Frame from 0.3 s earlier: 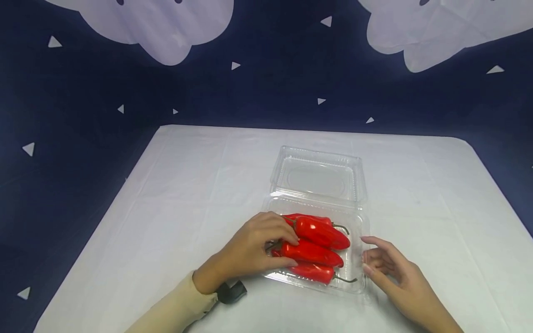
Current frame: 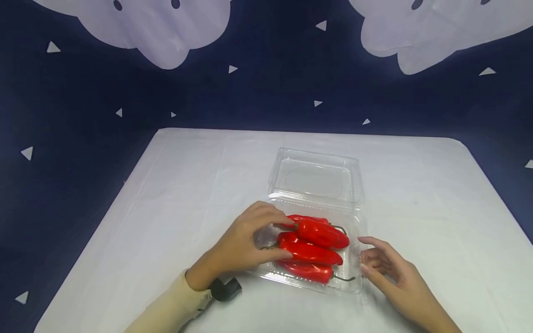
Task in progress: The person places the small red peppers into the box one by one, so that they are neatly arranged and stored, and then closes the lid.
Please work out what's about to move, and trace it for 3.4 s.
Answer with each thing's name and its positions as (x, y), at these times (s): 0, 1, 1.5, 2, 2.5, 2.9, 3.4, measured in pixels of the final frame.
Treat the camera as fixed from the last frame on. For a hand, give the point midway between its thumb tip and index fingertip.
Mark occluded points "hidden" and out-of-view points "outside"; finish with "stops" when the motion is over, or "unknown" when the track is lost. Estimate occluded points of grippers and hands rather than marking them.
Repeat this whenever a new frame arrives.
clear plastic hinged box lid: (316, 178) (316, 177) (320, 162) (323, 183) (317, 216) (316, 230) (310, 245)
left hand: (290, 237) (272, 180) (265, 182) (259, 196) (254, 204) (256, 210) (257, 219)
right hand: (361, 254) (361, 254) (361, 252) (362, 253) (364, 256) (381, 240) (374, 248)

